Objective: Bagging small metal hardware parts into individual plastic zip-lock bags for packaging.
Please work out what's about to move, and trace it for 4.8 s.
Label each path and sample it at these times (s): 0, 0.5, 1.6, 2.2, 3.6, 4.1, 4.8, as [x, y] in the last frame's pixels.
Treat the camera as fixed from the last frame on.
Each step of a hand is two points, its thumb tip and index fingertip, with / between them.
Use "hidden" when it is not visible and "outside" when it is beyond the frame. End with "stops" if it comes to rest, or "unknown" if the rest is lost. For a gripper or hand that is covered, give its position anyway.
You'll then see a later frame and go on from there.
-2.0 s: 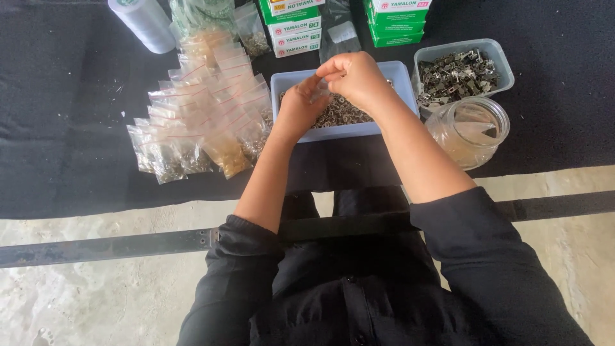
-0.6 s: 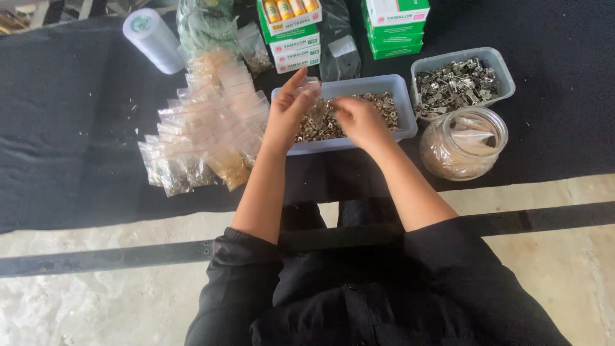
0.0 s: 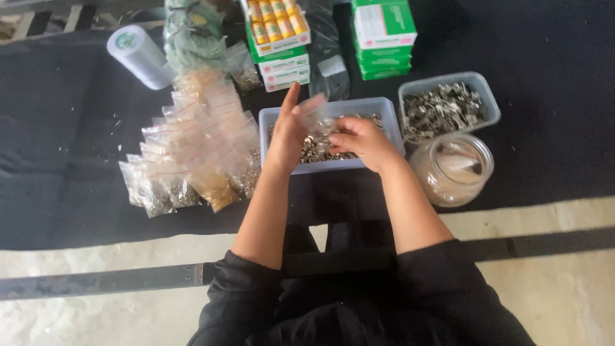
small zip-lock bag of metal rings: [318, 120] [316, 117] [335, 113] [339, 116] [316, 118] [304, 126] [304, 123]
left hand: [298, 109]/[297, 84] [318, 125]/[323, 133] [325, 131]/[327, 124] [323, 132]/[326, 126] [317, 126]/[322, 124] [300, 118]/[310, 117] [297, 117]/[308, 118]
right hand: [329, 138]/[327, 126] [325, 138]/[327, 124] [338, 122]/[342, 124] [347, 118]/[346, 117] [323, 139]/[327, 135] [324, 137]/[326, 137] [323, 134]/[328, 135]

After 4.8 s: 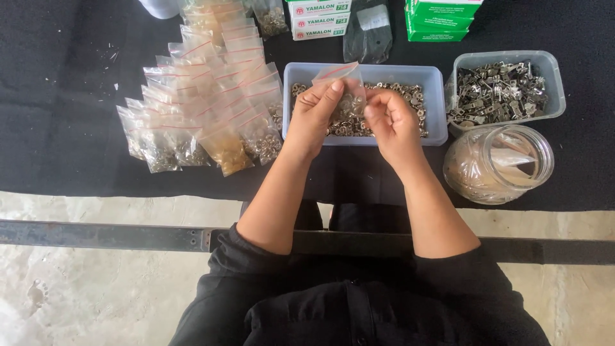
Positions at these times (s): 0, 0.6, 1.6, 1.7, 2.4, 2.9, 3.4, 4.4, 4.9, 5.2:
small zip-lock bag of metal rings: [346, 88] [340, 89] [381, 81] [381, 81] [220, 157] [183, 159] [182, 151] stops
small clear zip-lock bag: hidden hidden hidden hidden hidden hidden hidden [529, 149] [389, 56] [338, 100]
left hand: [341, 81]/[353, 84] [330, 74]/[352, 82] [378, 112]/[371, 106] [376, 113]/[369, 111] [238, 144]/[235, 141] [184, 165]/[186, 166] [190, 172]/[128, 147] [323, 77]/[294, 37] [332, 107]/[347, 83] [323, 91]/[338, 81]
right hand: [366, 106]/[369, 107] [357, 121]/[361, 122] [387, 94]/[385, 106] [391, 94]/[387, 106] [348, 132]/[347, 120] [351, 128]/[348, 116] [351, 130]/[347, 117] [559, 152]/[543, 149] [413, 78]/[419, 64] [358, 113]/[350, 115]

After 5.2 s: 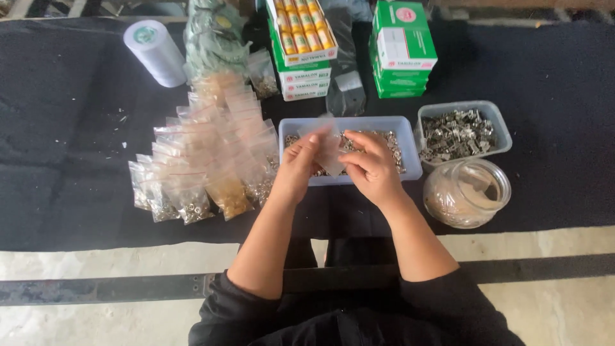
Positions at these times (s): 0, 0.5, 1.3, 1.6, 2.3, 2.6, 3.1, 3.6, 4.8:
small clear zip-lock bag: [328, 146] [334, 155] [342, 165] [349, 175] [323, 170] [304, 141] [303, 142] [320, 141] [328, 147]
handful of small metal rings: hidden hidden hidden hidden hidden hidden hidden [346, 156] [352, 136]
left hand: [315, 139]/[326, 131] [335, 151]/[333, 153] [353, 165]/[352, 152] [353, 173]/[355, 154] [333, 174]/[341, 148] [307, 140]/[302, 114] [298, 134]/[303, 115] [335, 154]/[321, 120] [336, 156]/[328, 131]
right hand: [345, 155]/[339, 157] [366, 151]/[361, 142] [347, 167]/[346, 161] [358, 176]/[351, 180] [339, 157]/[333, 150] [349, 150]/[350, 143] [334, 168]/[334, 158] [344, 169]/[338, 151] [353, 140]/[347, 126]

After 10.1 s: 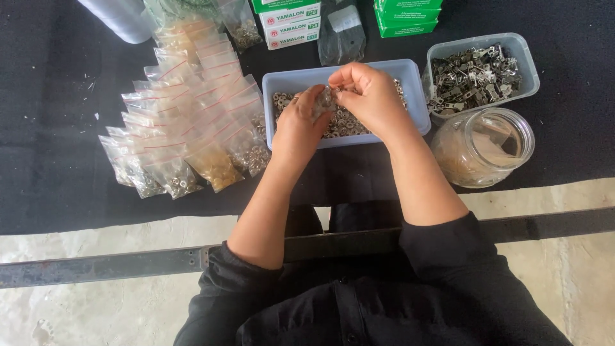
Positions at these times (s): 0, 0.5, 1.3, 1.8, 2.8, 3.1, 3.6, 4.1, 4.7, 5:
small clear zip-lock bag: [323, 103] [323, 102] [318, 104] [320, 102] [310, 99] [316, 99] [318, 102] [318, 101] [323, 105] [324, 103]
handful of small metal rings: hidden hidden hidden hidden hidden [341, 118] [345, 98] [350, 88] stops
left hand: [329, 114]/[321, 86] [329, 114]/[321, 86] [327, 112]/[319, 86] [327, 113]/[320, 86] [326, 103]/[306, 79] [329, 107]/[312, 80] [329, 109]/[316, 83] [329, 111]/[316, 83] [329, 112]/[320, 85] [330, 113]/[322, 85]
right hand: [338, 94]/[330, 82] [351, 93]/[329, 78] [324, 98]/[313, 60] [393, 85]/[324, 41] [343, 94]/[338, 90] [335, 138]/[335, 113] [343, 104]/[335, 100] [349, 96]/[339, 76] [343, 100]/[330, 88] [341, 98]/[330, 86]

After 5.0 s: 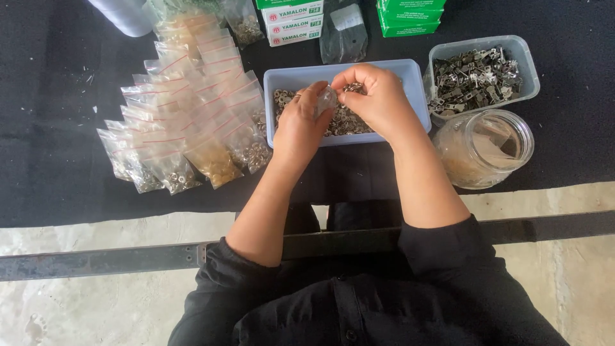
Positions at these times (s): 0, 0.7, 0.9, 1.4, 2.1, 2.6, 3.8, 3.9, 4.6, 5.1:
right hand: [343, 96]/[333, 83] [346, 94]/[333, 85] [345, 97]/[332, 86] [344, 96]/[334, 87] [348, 88]/[328, 75] [353, 110]/[341, 103] [338, 98]/[334, 87] stops

